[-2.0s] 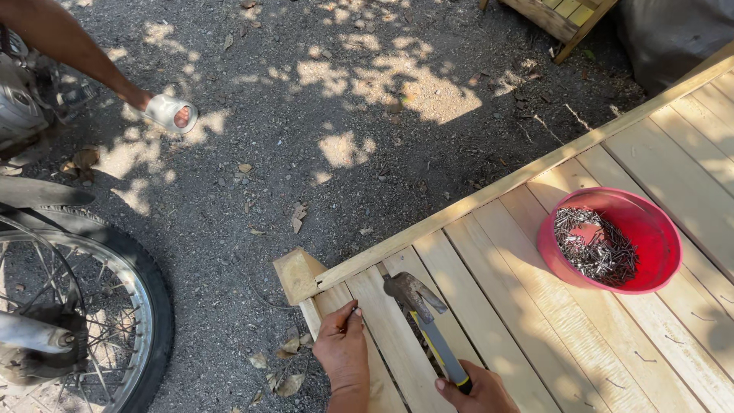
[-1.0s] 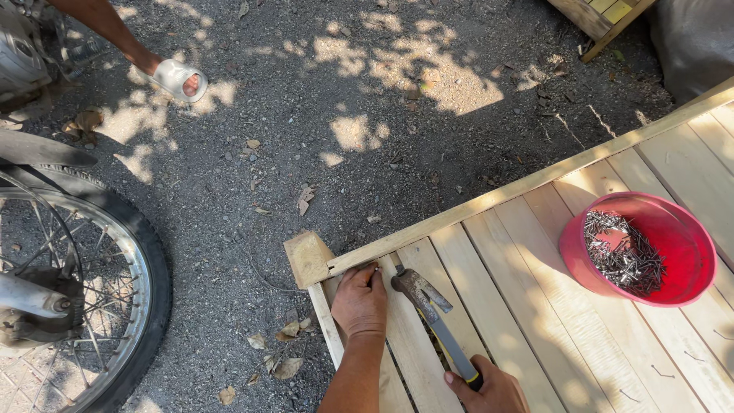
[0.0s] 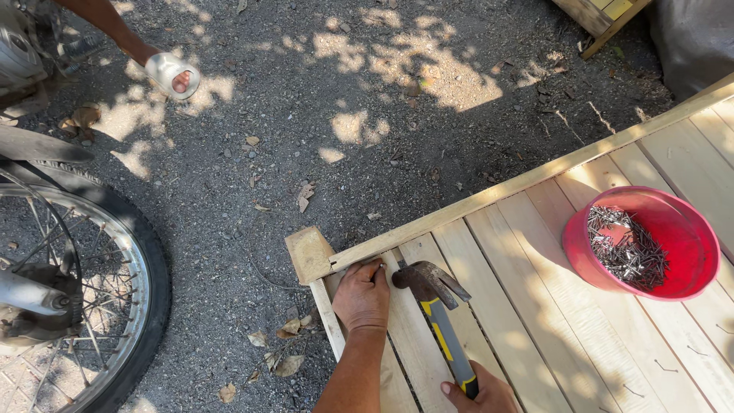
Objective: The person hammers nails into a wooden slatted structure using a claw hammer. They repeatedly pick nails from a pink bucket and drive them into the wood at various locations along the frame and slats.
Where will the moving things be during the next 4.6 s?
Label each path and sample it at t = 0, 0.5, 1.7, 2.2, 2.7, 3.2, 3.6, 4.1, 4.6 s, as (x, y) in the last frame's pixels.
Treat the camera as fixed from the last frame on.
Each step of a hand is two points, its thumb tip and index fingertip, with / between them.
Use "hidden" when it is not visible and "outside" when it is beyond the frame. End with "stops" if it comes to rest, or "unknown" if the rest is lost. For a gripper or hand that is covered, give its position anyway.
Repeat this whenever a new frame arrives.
claw hammer with grey and yellow handle: (440, 322) (425, 314) (433, 314) (432, 318) (439, 322) (420, 317) (429, 331) (423, 340) (424, 310)
left hand: (382, 266)/(380, 260) (379, 269)/(380, 266) (371, 273)/(369, 263) (367, 274)/(369, 263) (365, 279)/(370, 265) (358, 283)/(363, 260) (360, 284)/(364, 263) (363, 286)/(363, 266) (362, 291)/(370, 268)
right hand: (435, 376)/(450, 365) (425, 363)/(444, 359) (433, 361)/(450, 357) (427, 365)/(447, 358) (429, 376)/(446, 361) (414, 366)/(431, 344) (426, 380)/(442, 369) (430, 380)/(445, 368) (430, 359)/(449, 348)

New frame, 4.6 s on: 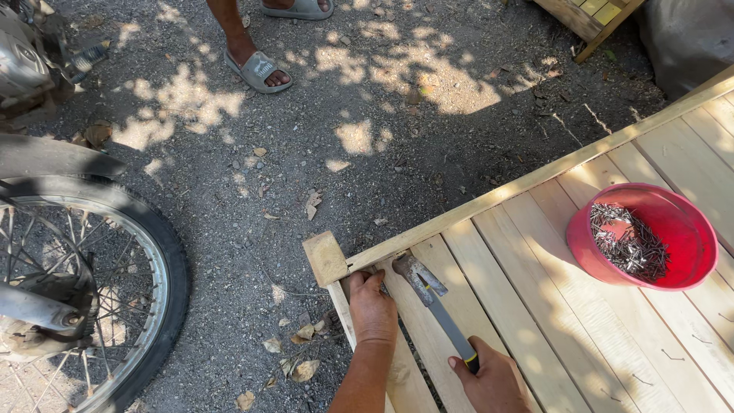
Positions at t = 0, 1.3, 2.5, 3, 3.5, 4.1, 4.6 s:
claw hammer with grey and yellow handle: (437, 309) (501, 282) (509, 273) (503, 266) (504, 251) (467, 311) (433, 321)
small metal nail: hidden hidden hidden hidden (570, 255) (378, 303) (352, 294)
left hand: (376, 291)/(383, 269) (440, 243)/(454, 228) (632, 262)/(632, 254) (604, 220)/(605, 218) (590, 254)/(594, 250) (381, 301)/(384, 298) (353, 296)/(350, 293)
right hand: (445, 355)/(462, 344) (496, 329)/(510, 335) (533, 305)/(542, 303) (521, 331)/(529, 330) (528, 312)/(534, 313) (484, 358)/(500, 356) (447, 369)/(458, 357)

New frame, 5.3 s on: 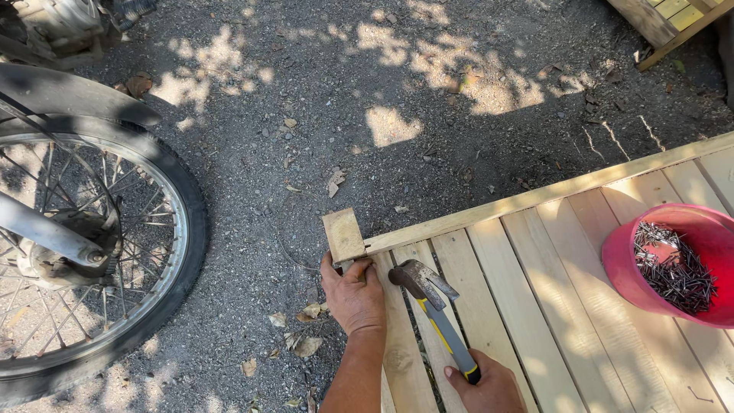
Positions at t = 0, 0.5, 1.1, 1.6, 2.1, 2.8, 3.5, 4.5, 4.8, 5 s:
claw hammer with grey and yellow handle: (437, 318) (434, 316) (419, 310) (422, 312) (434, 307) (421, 310) (437, 316) (390, 346) (374, 345) (367, 353)
left hand: (372, 265)/(369, 260) (376, 266)/(371, 263) (372, 267)/(370, 264) (372, 267)/(370, 265) (373, 265)/(371, 257) (372, 266)/(372, 260) (400, 355)/(409, 323) (364, 255)/(366, 248) (364, 255)/(375, 244) (365, 253)/(375, 242)
right hand: (443, 366)/(458, 352) (437, 365)/(452, 356) (427, 363)/(439, 355) (427, 357)/(444, 354) (440, 361)/(455, 356) (431, 361)/(444, 359) (429, 370)/(447, 360) (351, 379)/(369, 390) (339, 373)/(364, 379) (325, 381)/(346, 388)

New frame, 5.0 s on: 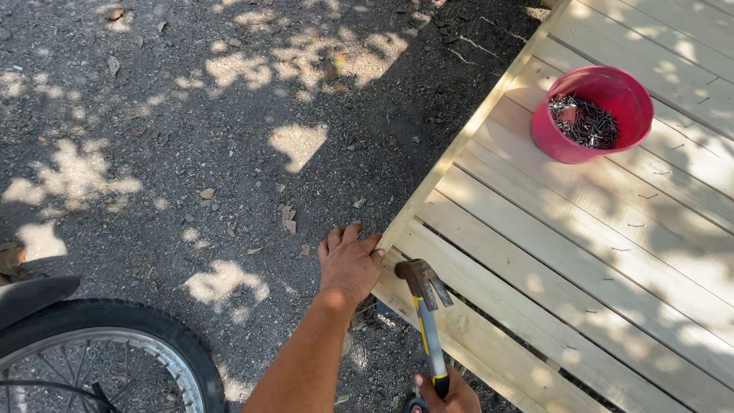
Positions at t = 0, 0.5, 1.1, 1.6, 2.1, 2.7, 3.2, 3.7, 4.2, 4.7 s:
claw hammer with grey and yellow handle: (428, 325) (416, 341) (423, 350) (397, 352) (391, 329) (404, 327) (402, 333) (399, 326) (403, 321) (398, 327)
left hand: (382, 249)/(381, 235) (372, 258)/(377, 241) (370, 259)/(374, 243) stops
right hand: (415, 370)/(431, 363) (384, 384)/(404, 384) (375, 382)/(379, 388) (362, 378)/(375, 374) (359, 374)/(372, 384) (368, 372)/(378, 381) (369, 369)/(385, 375) (372, 371)/(381, 380) (379, 370)/(390, 383) (378, 380)/(390, 390)

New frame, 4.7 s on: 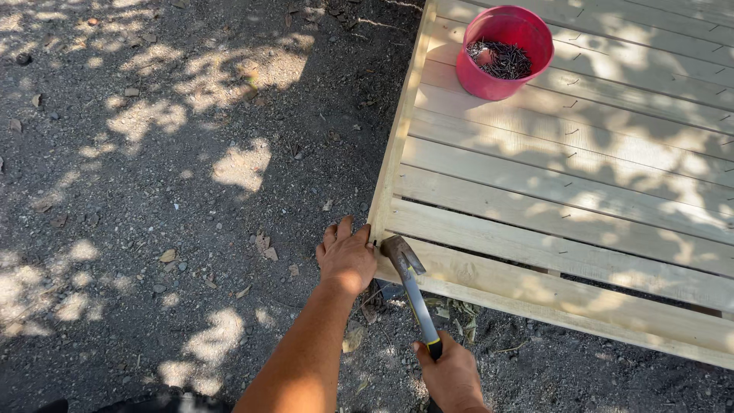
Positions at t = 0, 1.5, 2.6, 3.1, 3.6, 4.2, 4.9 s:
claw hammer with grey and yellow handle: (415, 294) (414, 292) (421, 283) (421, 286) (463, 239) (498, 175) (484, 191)
left hand: (367, 244)/(367, 227) (370, 243)/(368, 225) (370, 243)/(368, 225) (369, 243)/(369, 228) (364, 206)/(366, 183) (496, 112)/(507, 95) (524, 98)/(509, 100)
right hand: (417, 347)/(431, 351) (410, 342)/(422, 350) (418, 337)/(429, 349) (417, 342)/(427, 353) (447, 290)/(454, 310) (487, 215)/(495, 233) (482, 220)/(488, 224)

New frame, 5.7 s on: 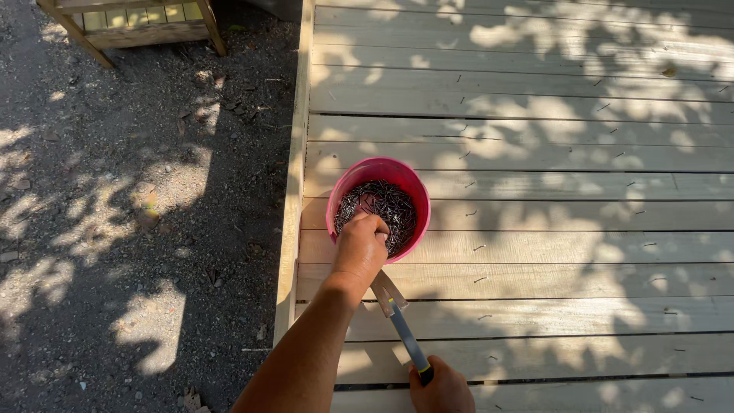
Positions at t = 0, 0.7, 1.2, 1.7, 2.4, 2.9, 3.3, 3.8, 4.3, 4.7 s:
claw hammer with grey and yellow handle: (400, 324) (403, 334) (406, 332) (405, 308) (383, 298) (368, 275) (370, 274) (354, 284) (361, 272) (377, 285)
small metal nail: hidden hidden (384, 231) (355, 227) (307, 301) (296, 293) (297, 291) stops
left hand: (384, 237)/(384, 232) (395, 241)/(395, 242) (383, 231)/(394, 229) (357, 229)/(353, 225) (308, 299)/(301, 298) (295, 295)/(294, 294) (297, 292)/(296, 290) (298, 294)/(294, 289) (296, 295)/(295, 290) (302, 289)/(301, 290)
right hand: (411, 367)/(423, 372) (413, 372)/(425, 384) (412, 367)/(424, 375) (390, 337)/(401, 339) (387, 338)/(396, 330) (407, 309)/(412, 295) (410, 303)/(412, 291) (394, 318)/(407, 309) (395, 315)/(412, 313) (403, 331)/(416, 325)

